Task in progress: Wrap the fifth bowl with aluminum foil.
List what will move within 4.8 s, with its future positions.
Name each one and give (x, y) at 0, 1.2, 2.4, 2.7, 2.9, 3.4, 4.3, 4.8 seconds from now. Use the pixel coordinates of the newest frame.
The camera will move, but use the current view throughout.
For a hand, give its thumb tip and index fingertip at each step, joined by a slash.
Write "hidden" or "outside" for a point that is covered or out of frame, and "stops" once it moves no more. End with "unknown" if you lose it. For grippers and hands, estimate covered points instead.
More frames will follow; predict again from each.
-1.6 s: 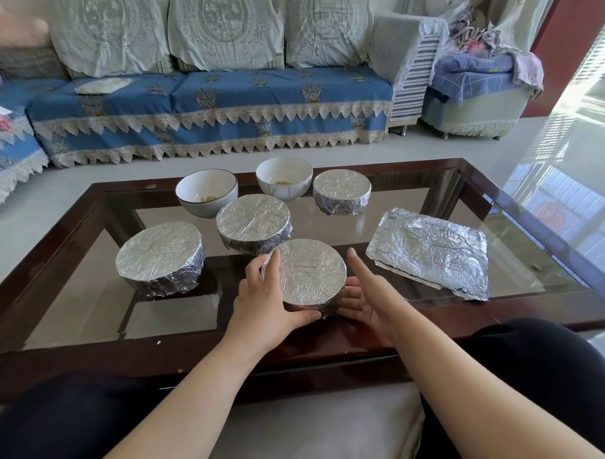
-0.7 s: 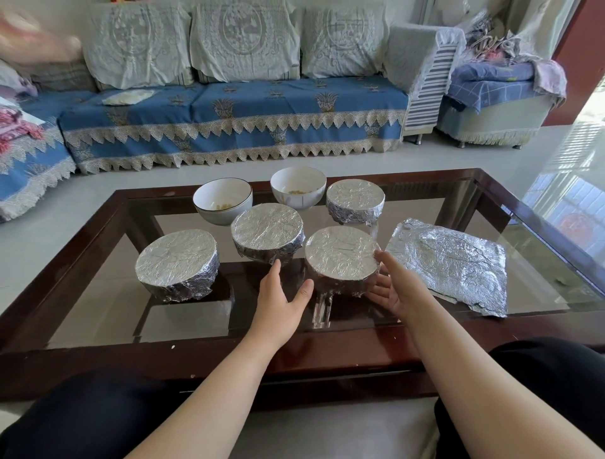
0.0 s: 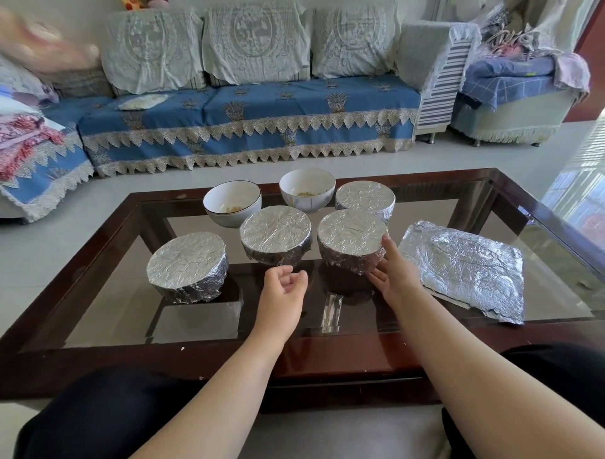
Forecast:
foil-covered bowl: (352, 239) (349, 235) (349, 235) (349, 235) (349, 235) (349, 235) (311, 225) (290, 220)
foil-covered bowl: (275, 235) (270, 231) (252, 215) (239, 205) (239, 205) (233, 204) stops
white bowl with dark rim: (233, 203) (231, 201) (196, 182) (192, 180) (205, 176) (276, 217) (327, 291) (329, 280)
left hand: (303, 273)/(293, 269) (210, 198)/(205, 196) (195, 200)/(194, 202) (190, 198)/(190, 200) (201, 196)/(202, 194) (259, 237)/(263, 230) (293, 298)/(306, 280) (297, 291)/(312, 276)
right hand: (379, 237)/(375, 250) (294, 239)/(292, 244) (267, 224)/(267, 233) (245, 207)/(252, 224) (247, 202)/(255, 224) (337, 253)/(336, 265) (362, 218)/(352, 236) (344, 228)/(345, 232)

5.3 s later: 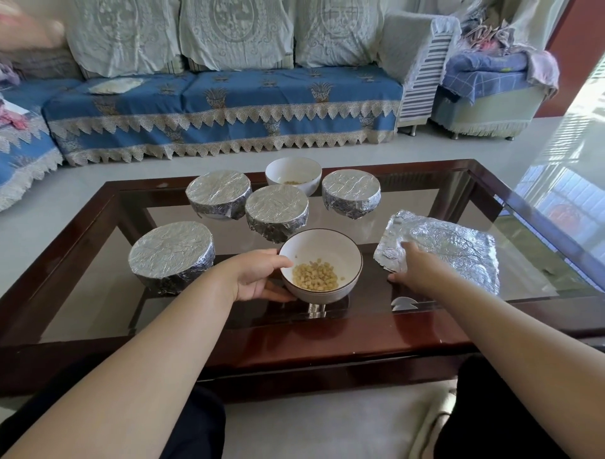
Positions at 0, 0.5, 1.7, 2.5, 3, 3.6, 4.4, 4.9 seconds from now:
aluminum foil sheet: (441, 248) (443, 251) (441, 251) (403, 191) (325, 237) (321, 254) (324, 264) (323, 272)
left hand: (291, 266)/(300, 264) (292, 255)/(300, 252) (294, 231)/(292, 217) (288, 215)/(292, 206) (301, 263)/(300, 263) (303, 281)/(288, 265) (285, 258)/(270, 249) (289, 229)/(282, 201)
right hand: (388, 276)/(403, 242) (406, 266)/(408, 243) (389, 277)/(409, 242) (423, 221)/(415, 190) (304, 272)/(308, 258) (345, 265)/(361, 234) (354, 257)/(370, 262) (347, 240)/(355, 200)

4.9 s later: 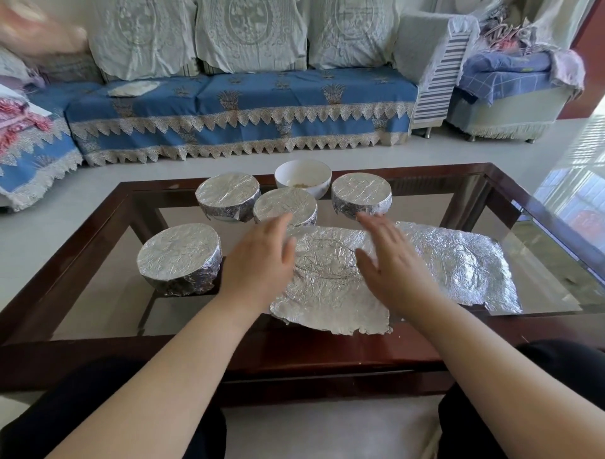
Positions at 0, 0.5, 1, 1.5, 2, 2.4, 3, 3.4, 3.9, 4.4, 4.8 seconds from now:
aluminum foil sheet: (328, 279) (327, 286) (327, 289) (327, 289) (328, 294) (336, 293) (325, 282) (323, 284) (317, 276) stops
left hand: (294, 234)/(288, 206) (325, 271)/(320, 238) (325, 274)/(321, 242) (324, 276)/(321, 244) (329, 279)/(323, 246) (327, 283)/(325, 251) (338, 286)/(320, 239) (333, 323)/(320, 245) (326, 322)/(277, 231) (322, 313)/(278, 235) (311, 315)/(284, 241)
right hand: (353, 247)/(362, 205) (328, 282)/(334, 246) (329, 271)/(325, 241) (327, 276)/(326, 245) (323, 258)/(317, 237) (330, 234)/(325, 232) (325, 321)/(334, 245) (323, 332)/(336, 245) (325, 324)/(342, 241) (319, 313)/(348, 253) (317, 318)/(357, 242)

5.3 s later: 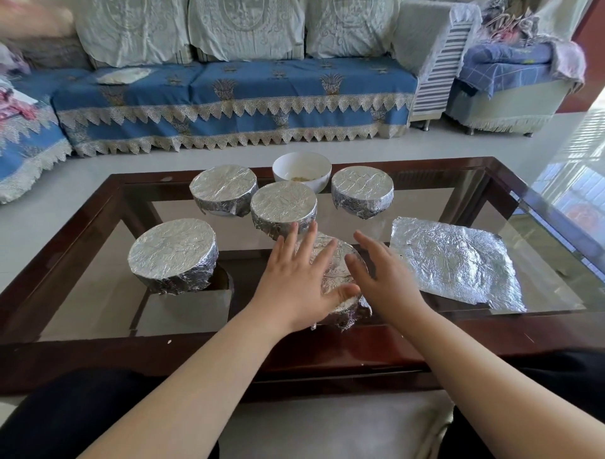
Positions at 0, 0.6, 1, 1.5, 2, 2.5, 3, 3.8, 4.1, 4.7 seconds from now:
white bowl with dark rim: (326, 279) (327, 279) (328, 280) (326, 281) (329, 280) (328, 280) (327, 280) (325, 279) (324, 281) (320, 291)
left hand: (356, 285)/(335, 233) (359, 303)/(323, 240) (360, 302)/(321, 240) (359, 304)/(321, 241) (359, 302)/(321, 240) (359, 302)/(321, 240) (358, 300)/(318, 241) (358, 301)/(316, 241) (360, 295)/(309, 243) (343, 330)/(313, 247)
right hand: (346, 257)/(355, 230) (338, 261)/(347, 244) (352, 253)/(356, 272) (352, 255)/(344, 271) (351, 258)/(350, 259) (355, 254)/(344, 269) (356, 256)/(357, 277) (369, 271)/(353, 270) (353, 257)/(349, 268) (348, 254)/(350, 266)

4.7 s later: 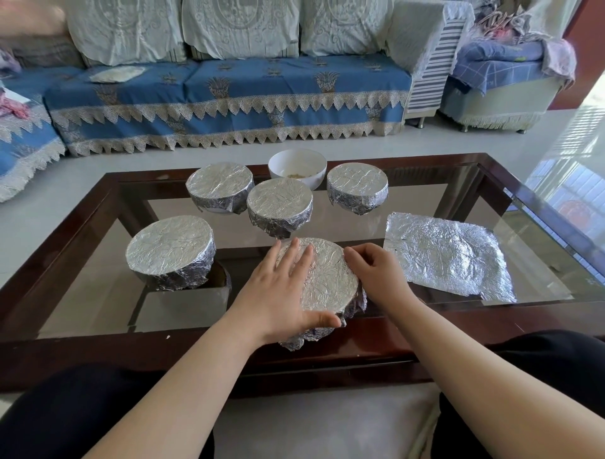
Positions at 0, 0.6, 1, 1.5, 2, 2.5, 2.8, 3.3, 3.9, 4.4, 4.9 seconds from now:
left hand: (339, 321)/(309, 241) (340, 314)/(308, 241) (340, 315)/(309, 243) (341, 314)/(309, 241) (341, 312)/(310, 241) (348, 299)/(300, 239) (350, 298)/(299, 240) (340, 306)/(293, 240) stops
right hand: (344, 248)/(345, 260) (350, 256)/(340, 261) (346, 253)/(334, 264) (346, 263)/(341, 256) (344, 274)/(345, 264) (349, 247)/(341, 262) (346, 252)/(345, 257) (345, 253)/(336, 259) (345, 257)/(339, 260) (343, 256)/(337, 261) (342, 253)/(346, 272)

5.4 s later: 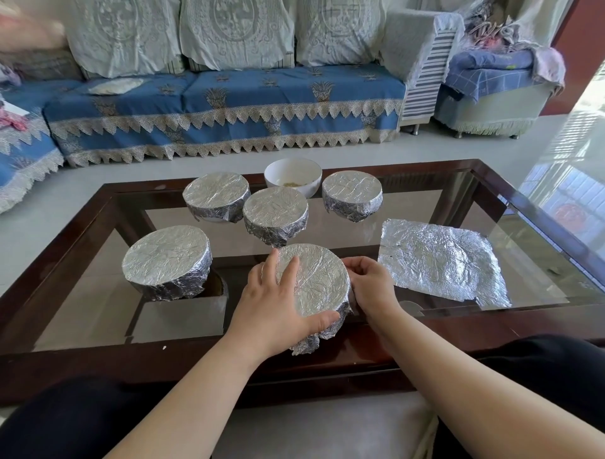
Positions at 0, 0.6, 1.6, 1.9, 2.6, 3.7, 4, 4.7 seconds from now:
left hand: (333, 312)/(293, 250) (339, 307)/(289, 250) (326, 322)/(273, 249) (327, 324)/(275, 251) stops
right hand: (339, 265)/(338, 268) (329, 258)/(337, 264) (329, 261)/(329, 272) (337, 268)/(327, 274) (336, 264)/(324, 277) (330, 273)/(333, 271) (330, 279)/(330, 273) (337, 291)/(323, 276)

